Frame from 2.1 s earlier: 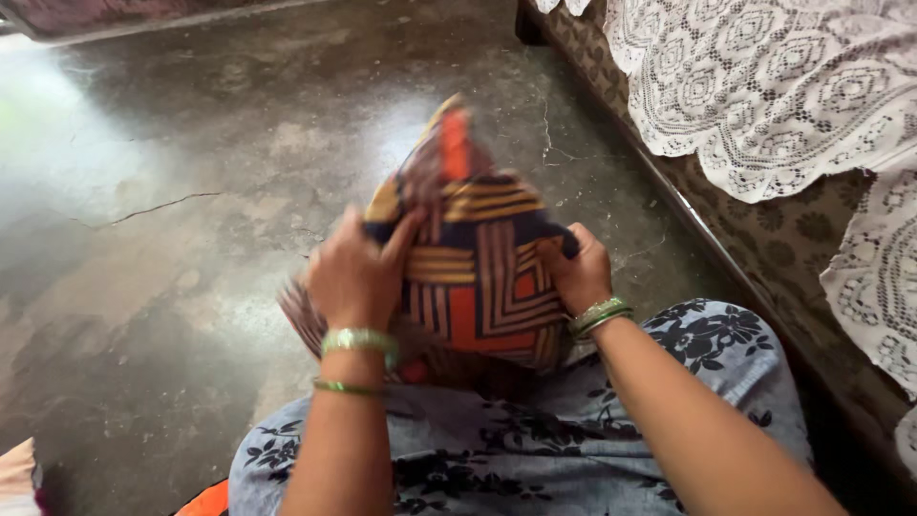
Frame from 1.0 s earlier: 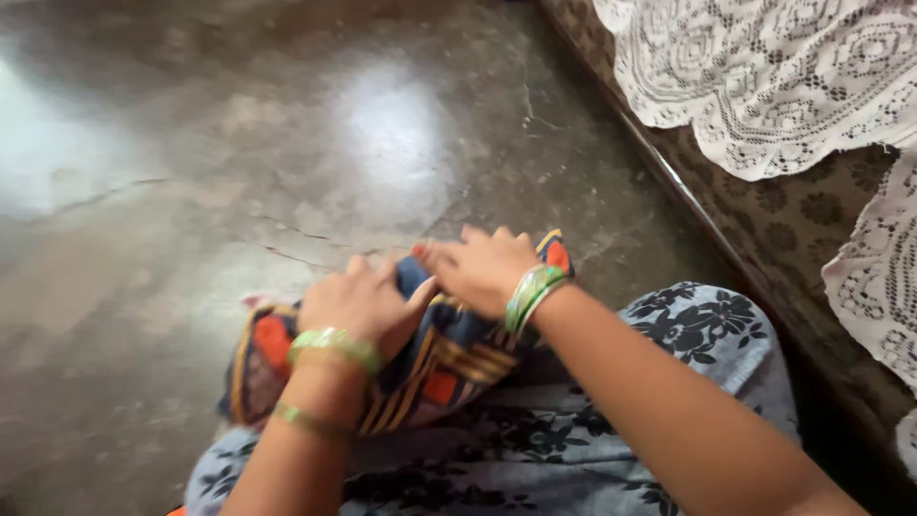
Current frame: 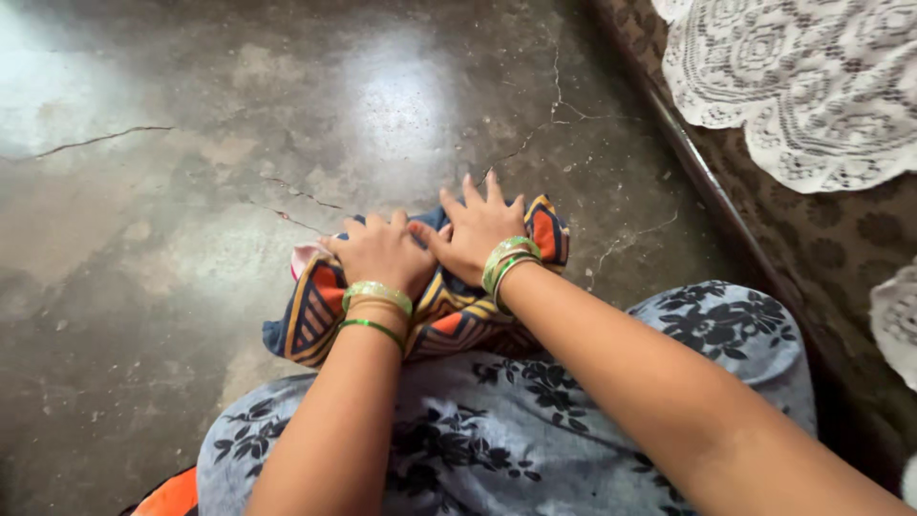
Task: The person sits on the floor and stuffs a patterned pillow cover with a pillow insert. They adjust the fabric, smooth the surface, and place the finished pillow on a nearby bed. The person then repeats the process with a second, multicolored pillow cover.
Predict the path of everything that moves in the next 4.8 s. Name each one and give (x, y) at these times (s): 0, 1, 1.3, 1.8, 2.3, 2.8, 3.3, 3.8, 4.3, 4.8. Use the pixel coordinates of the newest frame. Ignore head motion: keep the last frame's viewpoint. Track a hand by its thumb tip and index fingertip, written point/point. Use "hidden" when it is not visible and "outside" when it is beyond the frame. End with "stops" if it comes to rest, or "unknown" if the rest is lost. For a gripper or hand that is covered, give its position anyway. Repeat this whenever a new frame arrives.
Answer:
navy geometric patterned pillow cover: (427, 294) (453, 296) (456, 283) (452, 353) (449, 335) (447, 280) (449, 361) (449, 348) (443, 293) (449, 293)
pink, white and yellow pillow insert: (302, 261) (334, 256) (335, 214) (330, 335) (337, 298) (328, 220) (332, 327) (345, 306) (323, 237) hidden
left hand: (419, 228)/(395, 222) (456, 242)/(418, 230) (452, 188)/(411, 184) (465, 347)/(406, 320) (459, 300)/(408, 287) (444, 192)/(405, 199) (460, 333)/(401, 312) (463, 317)/(412, 296) (445, 209)/(409, 219) (265, 247)/(277, 255)
right hand: (410, 232)/(444, 191) (444, 233)/(472, 227) (458, 174)/(478, 153) (459, 353)/(466, 289) (446, 316)/(463, 266) (461, 174)/(476, 148) (451, 349)/(467, 289) (448, 353)/(471, 281) (473, 203)/(485, 204) (567, 217)/(562, 214)

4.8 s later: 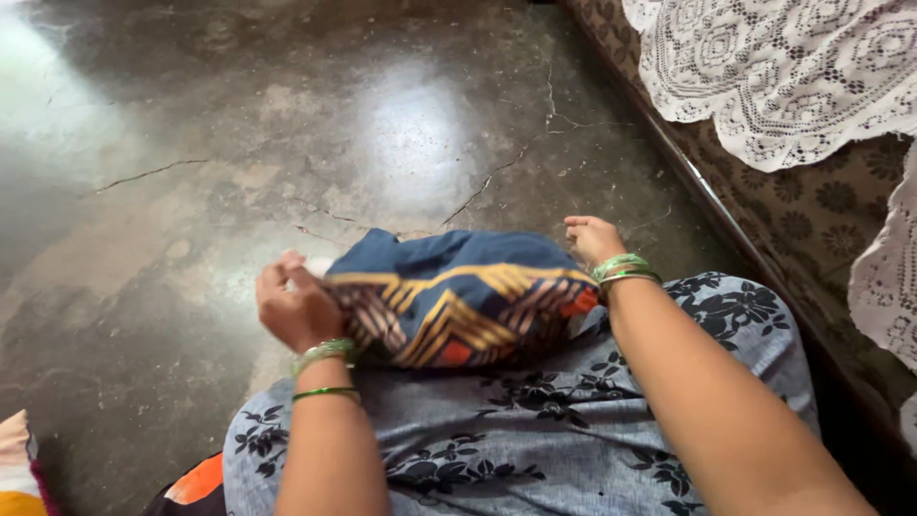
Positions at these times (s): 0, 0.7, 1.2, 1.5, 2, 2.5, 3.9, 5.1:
navy geometric patterned pillow cover: (456, 298) (460, 245) (436, 239) (459, 300) (440, 318) (461, 334) (480, 336) (484, 335)
pink, white and yellow pillow insert: hidden hidden hidden (339, 341) (340, 328) (340, 316) (370, 319) (369, 331)
left hand: (288, 257)/(299, 266) (392, 268)/(357, 285) (306, 214)/(300, 218) (336, 238)/(337, 248) (384, 243)/(341, 223) (424, 254)/(400, 272) (450, 263)/(438, 279) (462, 297)/(445, 322)
right hand: (567, 225)/(563, 222) (536, 231)/(520, 246) (592, 189)/(571, 182) (576, 230)/(579, 234) (466, 248)/(486, 235) (462, 241)/(483, 271) (465, 250)/(473, 263) (473, 302)/(465, 278)

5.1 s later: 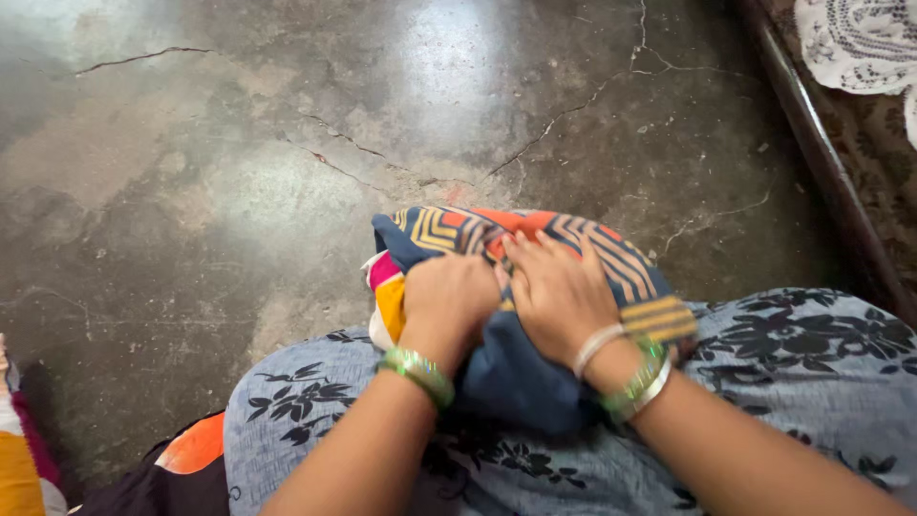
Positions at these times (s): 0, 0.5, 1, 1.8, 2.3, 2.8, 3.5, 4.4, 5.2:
navy geometric patterned pillow cover: (523, 315) (516, 314) (511, 307) (518, 251) (440, 300) (473, 310) (472, 314) (494, 319) (468, 328)
pink, white and yellow pillow insert: (387, 294) (381, 295) (380, 292) (382, 262) (384, 241) (414, 254) (468, 321) (478, 365) (454, 279)
left hand: (501, 266)/(476, 290) (511, 291)/(479, 313) (502, 278)/(474, 303) outside/(359, 93) (686, 195)/(635, 212) (256, 122)/(227, 127) (475, 227)/(436, 256) (464, 280)/(427, 299) (436, 189)/(419, 206)
right hand: (517, 277)/(509, 244) (523, 296)/(519, 249) (509, 295)/(504, 257) (623, 179)/(599, 143) (562, 277)/(554, 238) (566, 243)/(550, 205) (496, 249)/(514, 270) (522, 302)/(550, 330) (490, 207)/(505, 240)

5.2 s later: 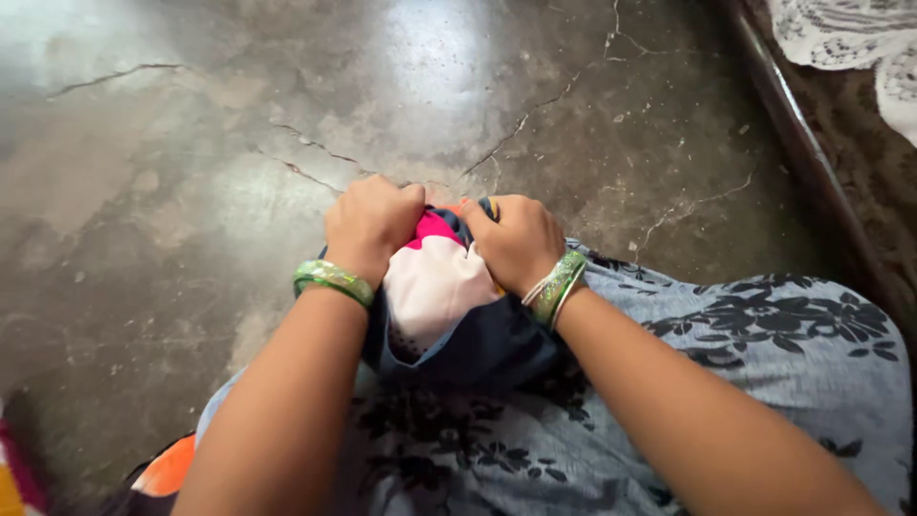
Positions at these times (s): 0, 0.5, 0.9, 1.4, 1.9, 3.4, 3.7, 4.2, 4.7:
navy geometric patterned pillow cover: (451, 330) (446, 324) (459, 291) (457, 284) (447, 308) (473, 313) (443, 310) (507, 350) (485, 308)
pink, white and yellow pillow insert: (434, 280) (439, 418) (460, 369) (458, 346) (447, 430) (440, 394) (376, 395) (495, 384) (453, 333)
left hand: (409, 188)/(395, 206) (438, 334)/(398, 352) (458, 262)/(425, 287) (452, 237)/(432, 254) (402, 343)/(380, 352) (304, 366)/(278, 339) (199, 351)/(207, 312) (181, 269)/(175, 242) (184, 263)/(164, 233)
right hand: (463, 203)/(484, 236) (482, 351)/(514, 359) (463, 298)/(495, 311) (469, 272)/(493, 293) (482, 352)/(523, 359) (709, 346)/(671, 285) (688, 341)/(653, 288) (896, 241)/outside (545, 369)/(542, 251)

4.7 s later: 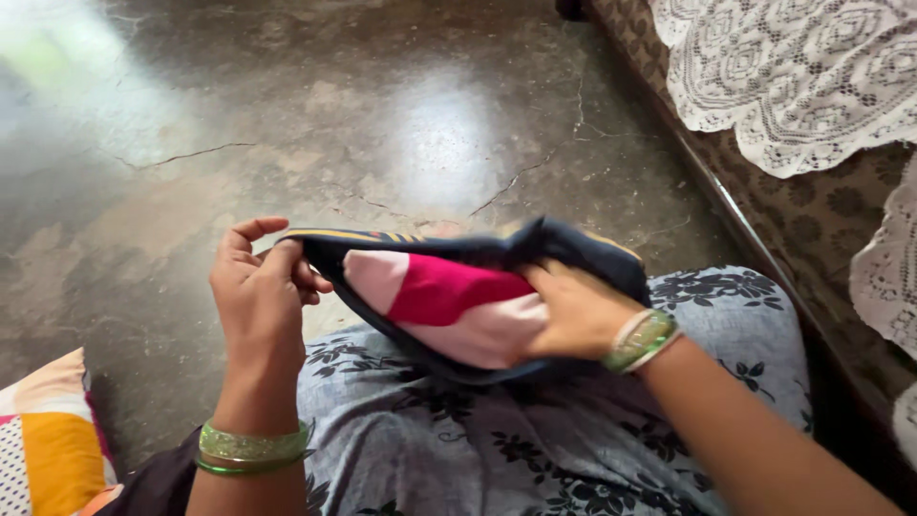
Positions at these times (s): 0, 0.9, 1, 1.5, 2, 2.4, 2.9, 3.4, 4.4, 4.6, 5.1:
navy geometric patterned pillow cover: (473, 287) (489, 229) (484, 214) (476, 213) (481, 223) (477, 221) (478, 170) (486, 143) (466, 269) (465, 267) (463, 214)
pink, white and yellow pillow insert: (451, 304) (468, 159) (486, 131) (472, 149) (476, 159) (474, 157) hidden hidden hidden hidden (452, 237)
left hand: (294, 239)/(283, 222) (455, 275)/(425, 210) (449, 240)/(411, 197) (381, 245)/(378, 263) (391, 254)/(394, 258) (388, 245)/(392, 266) (324, 119)/(340, 142) (289, 38)/(313, 69) (417, 306)/(394, 289) (420, 349)/(376, 289) (384, 229)/(356, 208)
right hand: (515, 340)/(511, 260) (552, 159)/(546, 143) (567, 170)/(569, 152) (543, 246)/(574, 226) (557, 264)/(557, 292) (560, 253)/(550, 276) (639, 118)/(632, 130) (691, 19)/(673, 40) (537, 306)/(541, 275) (562, 348)/(557, 283) (557, 203)/(565, 177)

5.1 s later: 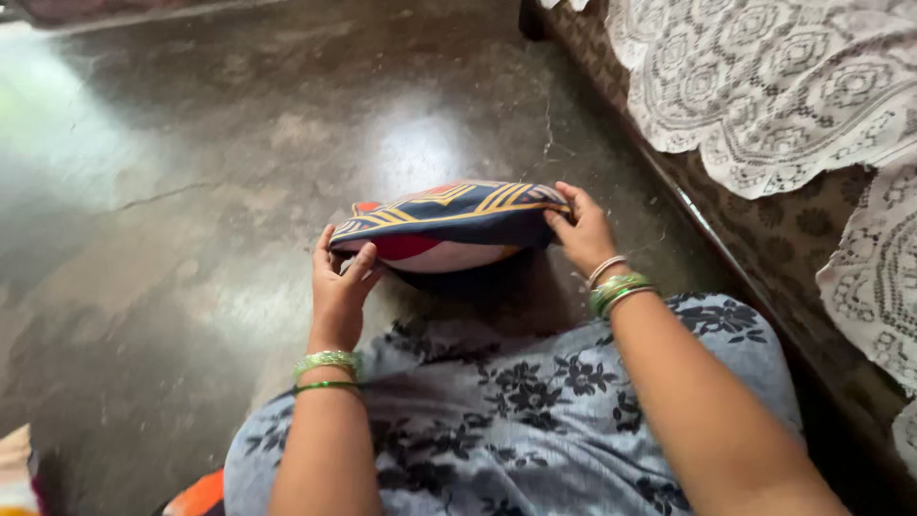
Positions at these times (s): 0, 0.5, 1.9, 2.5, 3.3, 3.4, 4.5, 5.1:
navy geometric patterned pillow cover: (449, 229) (465, 216) (469, 204) (435, 236) (427, 272) (430, 277) (424, 277) (430, 272)
pink, white and yellow pillow insert: (437, 254) (447, 244) (479, 138) hidden hidden hidden hidden hidden
left hand: (365, 250)/(334, 227) (345, 230)/(353, 231) (283, 92)/(290, 90) (236, 191)/(242, 187) (405, 172)/(373, 136) (463, 238)/(438, 205) (473, 203)/(451, 185) (406, 229)/(373, 213)
right hand: (546, 214)/(553, 186) (574, 175)/(577, 155) (666, 41)/(648, 24) (488, 392)/(479, 386) (493, 271)/(497, 236) (482, 272)/(489, 239) (469, 313)/(477, 244) (470, 328)/(470, 242)

